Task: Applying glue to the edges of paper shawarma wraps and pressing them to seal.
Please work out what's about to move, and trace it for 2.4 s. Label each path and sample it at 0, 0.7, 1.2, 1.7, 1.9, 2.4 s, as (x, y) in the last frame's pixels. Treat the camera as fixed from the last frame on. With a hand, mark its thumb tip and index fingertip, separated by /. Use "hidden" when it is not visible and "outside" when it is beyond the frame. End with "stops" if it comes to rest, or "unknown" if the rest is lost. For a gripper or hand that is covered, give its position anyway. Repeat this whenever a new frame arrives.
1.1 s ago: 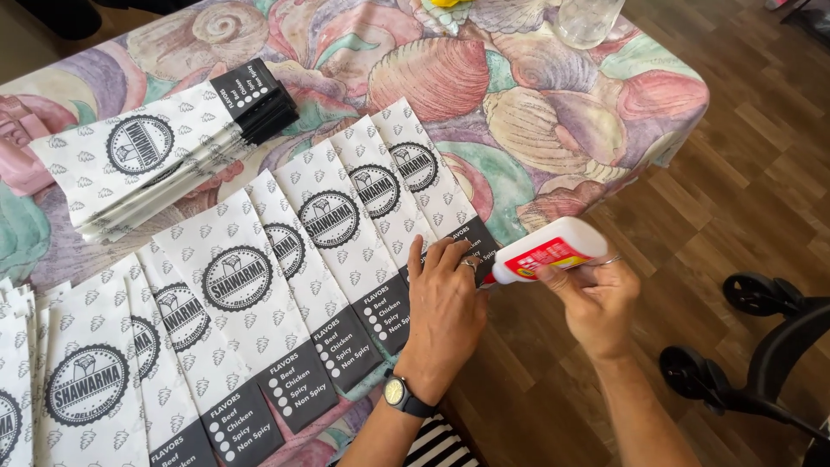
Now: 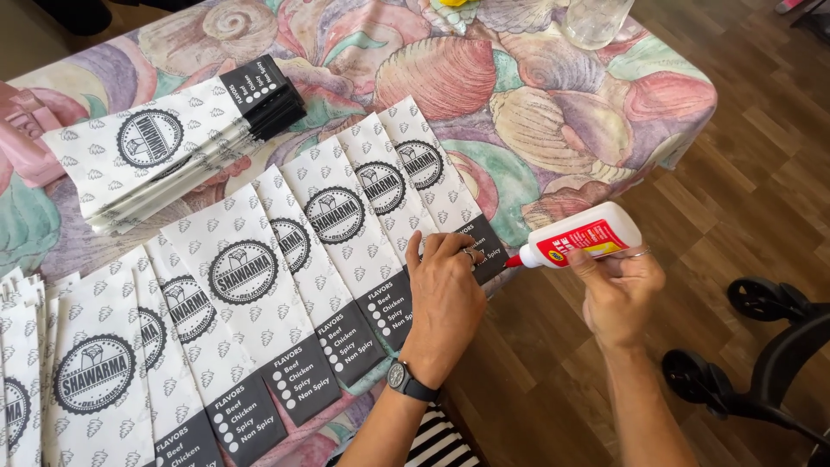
white glue bottle with red label: (580, 239) (605, 228) (538, 257) (530, 272) (554, 265) (513, 275)
left hand: (459, 272)/(478, 264) (461, 270)/(478, 268) (453, 320)/(447, 297) (458, 318)/(447, 293) (451, 308)/(448, 293) (427, 301)/(449, 295)
right hand: (571, 252)/(595, 226) (611, 234)/(617, 218) (536, 273)/(556, 245) (531, 290)/(548, 260) (547, 281)/(568, 252) (514, 293)/(529, 263)

